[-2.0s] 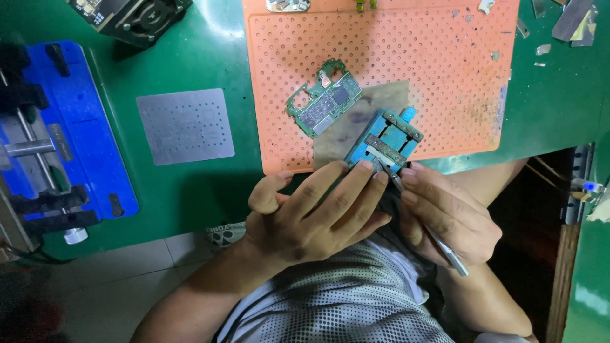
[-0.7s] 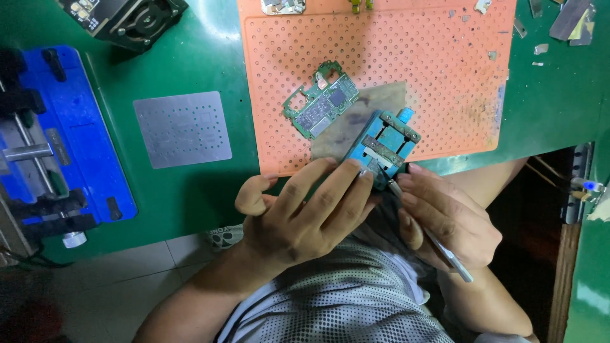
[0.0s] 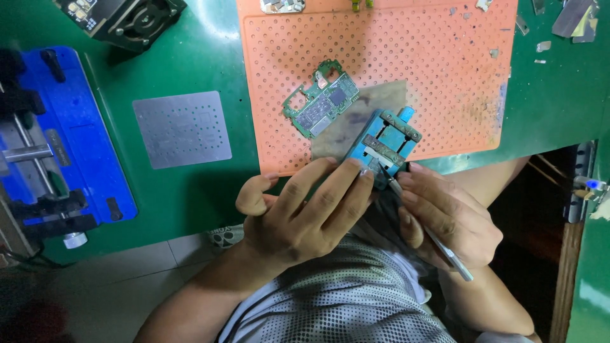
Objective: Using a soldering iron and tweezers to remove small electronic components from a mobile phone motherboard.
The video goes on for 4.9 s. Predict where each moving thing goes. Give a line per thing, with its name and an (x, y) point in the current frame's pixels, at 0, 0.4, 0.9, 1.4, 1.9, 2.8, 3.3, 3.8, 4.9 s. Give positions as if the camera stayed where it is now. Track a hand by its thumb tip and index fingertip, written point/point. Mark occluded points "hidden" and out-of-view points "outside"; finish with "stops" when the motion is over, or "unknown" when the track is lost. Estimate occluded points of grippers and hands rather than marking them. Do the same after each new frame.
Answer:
silver craft knife: (428, 230) (426, 229) (424, 227) (433, 231) (431, 229) (431, 228) (446, 227) (429, 224) (429, 224)
left hand: (368, 179)/(368, 175) (360, 183)/(367, 173) (359, 181)/(366, 176) (366, 179)/(368, 176) (365, 179)/(369, 174) (362, 181)/(368, 174) (380, 185)/(356, 169) (364, 174)/(354, 160) (361, 176)/(351, 168)
right hand: (402, 214)/(406, 198) (400, 213)/(404, 199) (398, 212)/(403, 198) (407, 213)/(408, 198) (404, 213)/(407, 200) (408, 210)/(408, 197) (419, 216)/(417, 201) (402, 211)/(405, 200) (405, 211)/(406, 199)

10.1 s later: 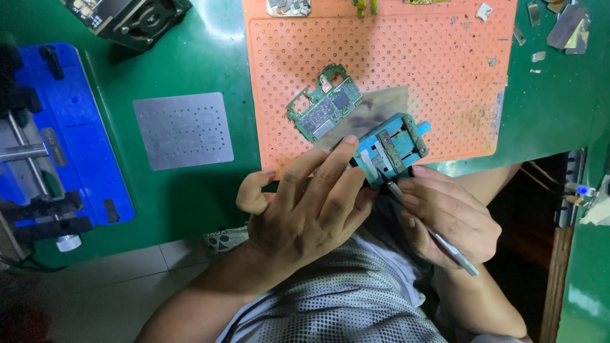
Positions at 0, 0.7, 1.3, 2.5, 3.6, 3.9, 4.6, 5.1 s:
silver craft knife: (431, 231) (432, 237) (431, 238) (429, 238) (422, 238) (423, 237) (453, 238) outside
left hand: (366, 182)/(354, 174) (369, 178)/(355, 173) (372, 181)/(356, 172) (364, 180)/(356, 179) (363, 179)/(355, 181) (364, 182)/(354, 181) (370, 182)/(357, 178) (388, 192)/(380, 165)
right hand: (405, 214)/(406, 203) (409, 222)/(411, 206) (408, 223)/(411, 206) (402, 221)/(407, 207) (397, 222)/(398, 208) (398, 224)/(399, 207) (438, 230)/(433, 204) (568, 165)/outside

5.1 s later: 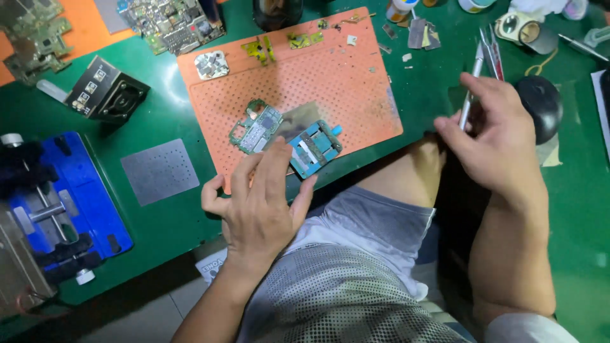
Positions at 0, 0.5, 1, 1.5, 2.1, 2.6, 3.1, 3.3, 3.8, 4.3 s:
metal tweezers: (494, 55) (494, 55) (494, 55) (494, 55) (494, 55) (494, 55) hidden hidden hidden (477, 60)
crumpled white tissue: (539, 6) (539, 6) (563, 1) outside (580, 28) (583, 23) (553, 4) (543, 10) (522, 24) (522, 24)
left hand: (309, 170)/(286, 149) (315, 171)/(299, 134) (444, 176)/(461, 146) outside outside outside outside outside (563, 122)/(577, 116) (308, 255)/(301, 238)
right hand: (442, 121)/(465, 76) (499, 72)/(507, 73) (588, 12)/(588, 14) outside outside outside outside outside (577, 129)/(535, 106) (498, 91)/(493, 59)

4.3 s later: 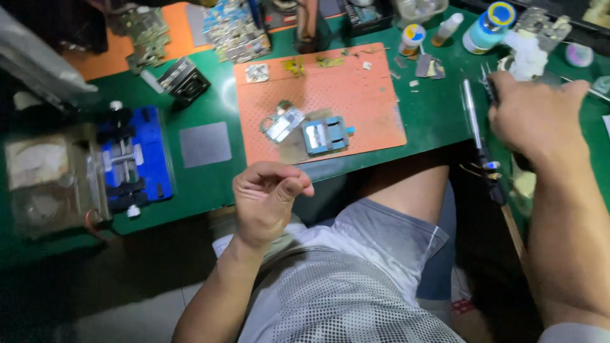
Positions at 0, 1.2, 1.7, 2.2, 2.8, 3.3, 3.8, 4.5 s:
metal tweezers: (488, 86) (377, 223) (382, 214) (386, 208) hidden hidden (491, 44) (367, 190)
tiny white tissue piece: hidden (275, 190) (288, 178) (295, 171) hidden hidden hidden (322, 142)
left hand: (299, 183)/(296, 172) (269, 189)/(284, 189) (280, 176)/(300, 176) (285, 168)/(305, 169) (283, 144)/(274, 110) (324, 150)/(304, 104) (316, 150)/(302, 106) (327, 152)/(296, 109)
right hand: (498, 106)/(496, 80) (341, 227)/(344, 213) (347, 211)/(351, 197) (354, 202)/(359, 188) (464, 52)/(472, 43) unknown

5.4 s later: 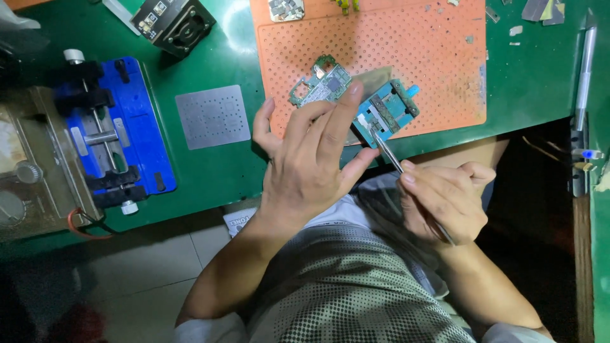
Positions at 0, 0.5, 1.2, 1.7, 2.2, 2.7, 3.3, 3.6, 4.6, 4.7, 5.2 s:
small light-blue chip vise: (385, 112) (387, 110) (389, 101) (387, 100) (389, 100) (388, 95) (393, 101) (395, 102) (392, 106) stops
metal tweezers: (415, 189) (412, 185) (417, 180) (435, 189) (437, 187) (432, 188) (553, 139) (570, 139) (455, 124) (454, 125) (440, 130)
tiny white tissue piece: (373, 131) (372, 128) (379, 131) (399, 135) (401, 135) (395, 136) (542, 70) hidden hidden hidden hidden
left hand: (377, 144)/(352, 95) (381, 138)/(354, 95) (382, 128)/(366, 100) (378, 122)/(368, 123) (385, 129)/(376, 111) (385, 124)/(374, 89) (367, 108)/(377, 88) (377, 119)/(377, 91) (378, 112)/(379, 107) (378, 111)/(379, 106) (375, 110)/(372, 109)
right hand: (401, 178)/(405, 176) (407, 184)/(406, 175) (438, 200)/(414, 183) (430, 211)/(434, 189) (431, 195)/(436, 189) (424, 200)/(429, 192) (545, 140)/(560, 131) (556, 121)/(573, 110) (414, 109)/(422, 93) (419, 103)/(421, 93) (439, 88)/(420, 89)

